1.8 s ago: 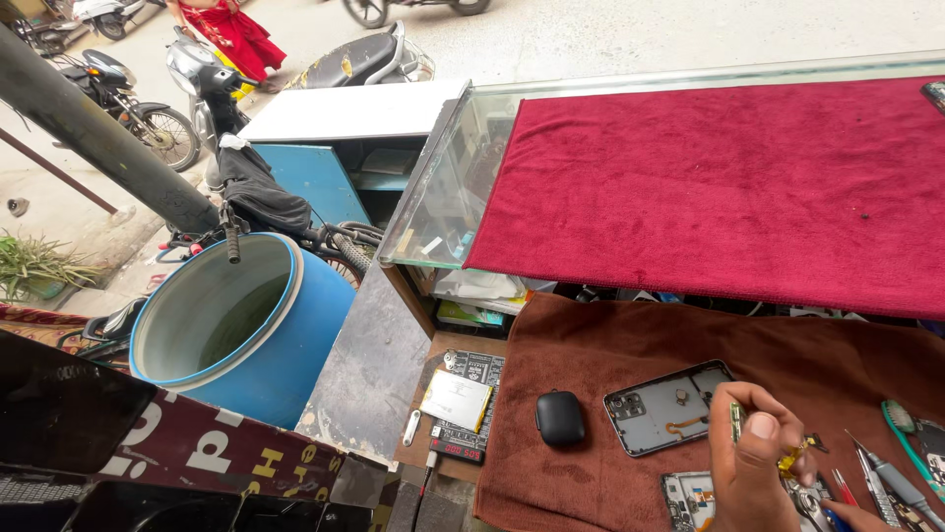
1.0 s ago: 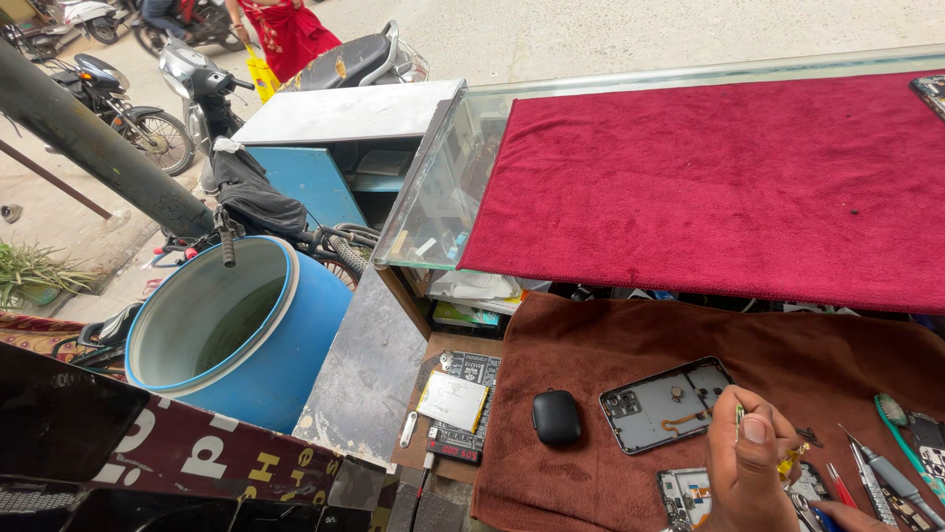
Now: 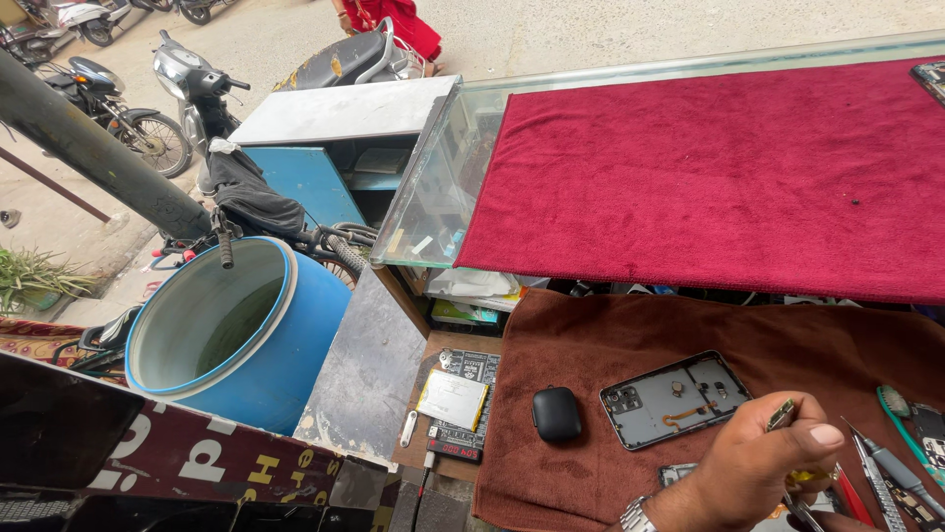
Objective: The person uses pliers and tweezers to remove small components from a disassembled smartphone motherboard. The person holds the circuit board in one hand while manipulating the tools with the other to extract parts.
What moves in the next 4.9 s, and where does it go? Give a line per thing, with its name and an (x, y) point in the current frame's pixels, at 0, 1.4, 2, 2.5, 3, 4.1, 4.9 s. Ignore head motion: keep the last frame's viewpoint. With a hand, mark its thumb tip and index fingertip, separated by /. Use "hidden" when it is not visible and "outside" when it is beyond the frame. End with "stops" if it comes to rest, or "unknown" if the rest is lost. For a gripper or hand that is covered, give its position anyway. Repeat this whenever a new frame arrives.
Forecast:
green smartphone motherboard: (781, 417) (772, 410) (766, 407) (754, 410) hidden (795, 434) (817, 435)
blue-handled cutting pliers: (806, 519) (813, 517) (828, 517) (822, 520) hidden outside outside
crumpled yellow tape strip: (802, 476) (807, 476) (808, 475) (800, 474) (805, 495) (854, 461) (845, 467)
left hand: (821, 437)/(788, 460) (807, 406)/(791, 448) (797, 403)/(791, 455) (771, 384)/(786, 434) (773, 390)/(775, 470) (738, 373)/(802, 423) (767, 374)/(854, 428)
right hand: (795, 516)/(780, 477) (793, 514)/(782, 481) (807, 520)/(796, 479) (784, 522)/(784, 493) (858, 521)/(875, 493) outside/(902, 496) outside/(893, 506)

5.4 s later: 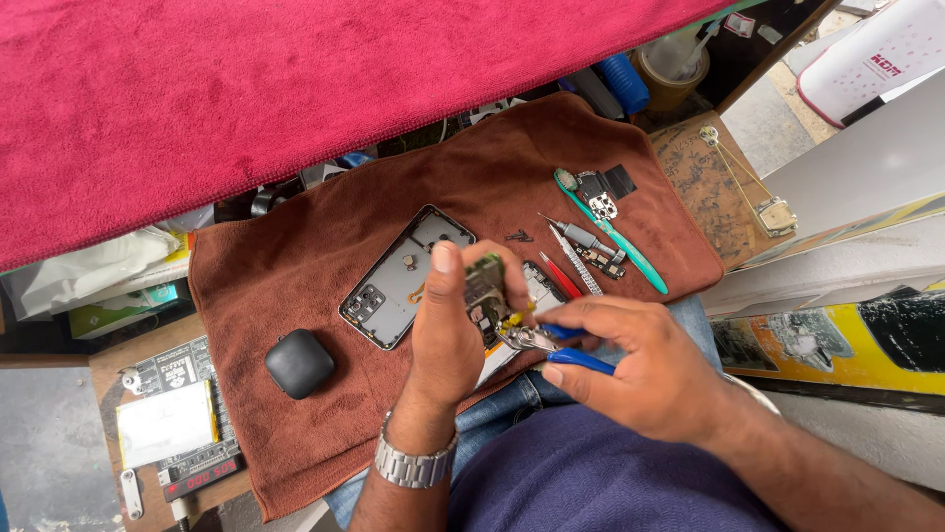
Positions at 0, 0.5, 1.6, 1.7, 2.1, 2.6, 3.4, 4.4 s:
blue-handled cutting pliers: (558, 346) (568, 333) (557, 381) (536, 395) (546, 314) (543, 323) hidden (577, 266)
crumpled yellow tape strip: (515, 318) (507, 308) (517, 306) (521, 308) (507, 287) (506, 306) hidden hidden
left hand: (435, 246)/(520, 293) (425, 250)/(499, 282) (441, 250)/(502, 284) (450, 256)/(509, 274) (459, 243)/(491, 274) (462, 251)/(487, 290) (462, 266)/(518, 295) (514, 283)/(517, 294)
right hand: (553, 370)/(546, 319) (549, 366)/(552, 297) (563, 365)/(564, 298) (572, 365)/(574, 304) (558, 299)/(560, 260) (550, 308)/(550, 269) (552, 295)/(555, 235) (541, 297)/(549, 294)

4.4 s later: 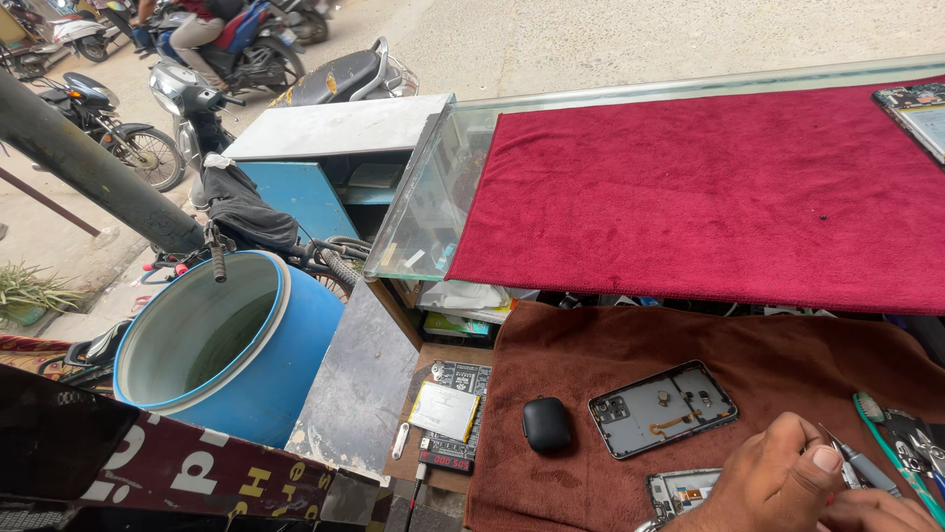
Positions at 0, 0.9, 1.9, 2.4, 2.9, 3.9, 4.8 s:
left hand: (821, 451)/(807, 470) (801, 444)/(811, 464) (787, 438)/(794, 467) (798, 447)/(813, 479) (788, 441)/(798, 475) (792, 437)/(802, 470) (807, 455)/(813, 488)
right hand: (817, 505)/(829, 510) (811, 511)/(819, 501) (805, 514)/(818, 509) (825, 251)/(811, 242) (829, 127)/(818, 129) (850, 139)/(818, 148) (825, 112)/(793, 117)

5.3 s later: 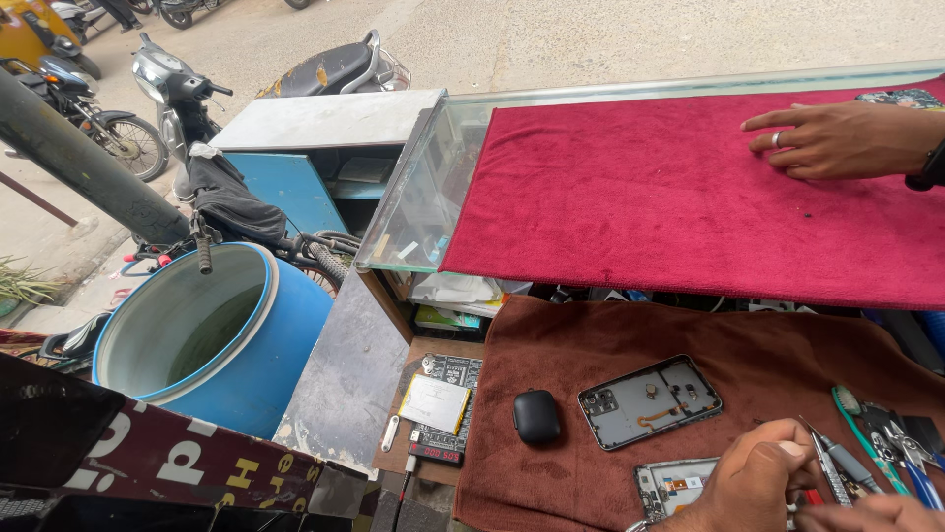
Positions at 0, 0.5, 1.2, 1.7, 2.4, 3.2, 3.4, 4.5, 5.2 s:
green smartphone motherboard: hidden (761, 466) (799, 467) (786, 463) (819, 469) (828, 487) (835, 497) (833, 495) (777, 443)
left hand: (790, 446)/(795, 481) (752, 409)/(763, 429) (775, 406)/(795, 432) (719, 382)/(793, 437) (787, 409)/(819, 453) (817, 429)/(825, 458) (829, 437)/(834, 467) (826, 436)/(831, 465) (731, 375)/(787, 412)
right hand: (800, 120)/(771, 130) (914, 407)/(918, 382) (911, 491)/(911, 474) (898, 305)/(912, 275) (836, 530)/(854, 506) (843, 530)/(855, 520) (862, 517)/(868, 511) (865, 518)/(876, 523) (907, 380)/(907, 382)

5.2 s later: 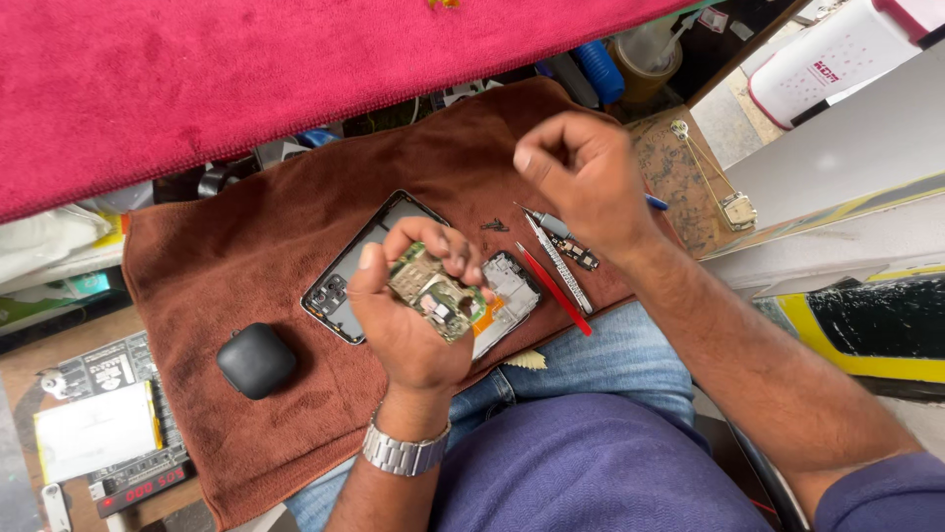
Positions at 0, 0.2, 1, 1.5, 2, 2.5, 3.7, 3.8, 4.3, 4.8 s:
green smartphone motherboard: (437, 293) (406, 285) (427, 295) (445, 294) (449, 293) (448, 291) (451, 287) (454, 286) (451, 296) (446, 312)
blue-handled cutting pliers: (654, 202) (654, 202) (654, 202) hidden hidden hidden (672, 217) (693, 217) (576, 283) (557, 349)
left hand: (366, 239)/(434, 253) (330, 240)/(398, 247) (359, 254)/(423, 261) (387, 251)/(440, 273) (390, 248)/(439, 263) (392, 242)/(436, 259) (397, 243)/(437, 248) (393, 244)/(440, 243) (342, 263)/(452, 224) (335, 304)/(450, 263)
right hand: (520, 156)/(521, 157) (502, 285)/(509, 276) (539, 69)/(516, 76) outside outside outside (659, 218)/(681, 213) (681, 229)/(675, 221) (574, 322)/(556, 259) (553, 373)/(553, 295)

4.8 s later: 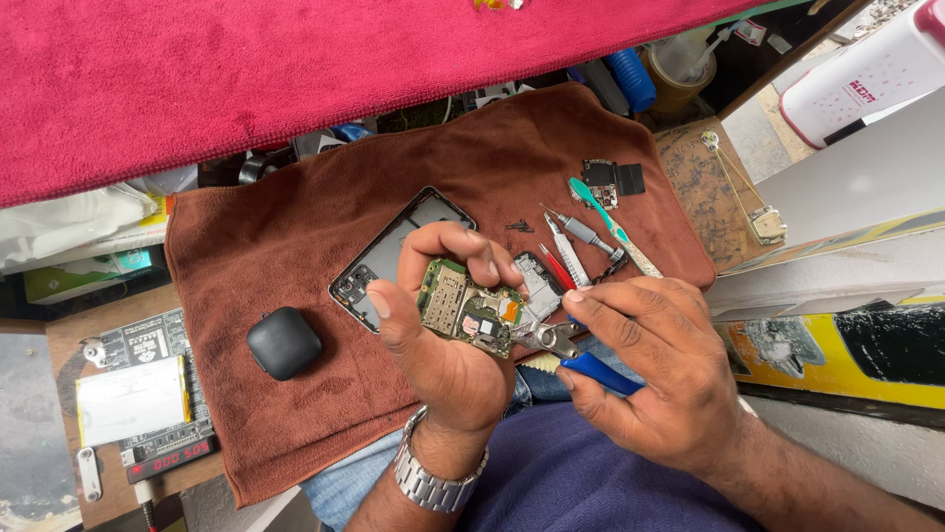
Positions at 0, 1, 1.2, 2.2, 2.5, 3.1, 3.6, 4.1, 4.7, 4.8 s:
green smartphone motherboard: (470, 309) (480, 337) (482, 337) (489, 342) (446, 299) (449, 272) (442, 262) (438, 266) (418, 277) (421, 275)
blue-handled cutting pliers: (577, 352) (568, 359) (567, 359) (578, 350) (595, 306) (646, 216) (662, 195) stops
left hand: (364, 294)/(474, 262) (457, 335)/(476, 323) (467, 335)/(477, 327) (456, 324)/(477, 318) (386, 281)/(436, 279) (393, 237)/(439, 209) (398, 226)/(445, 188) (378, 240)/(442, 203) (372, 250)/(425, 220) (375, 249)/(428, 219)
right hand: (569, 378)/(574, 300) (566, 386)/(562, 311) (564, 384)/(561, 312) (580, 385)/(550, 333) (586, 334)/(592, 261) (621, 227)/(628, 201) (593, 252)/(600, 247) (600, 250)/(597, 236) (578, 255)/(594, 244) (563, 266)/(581, 263)

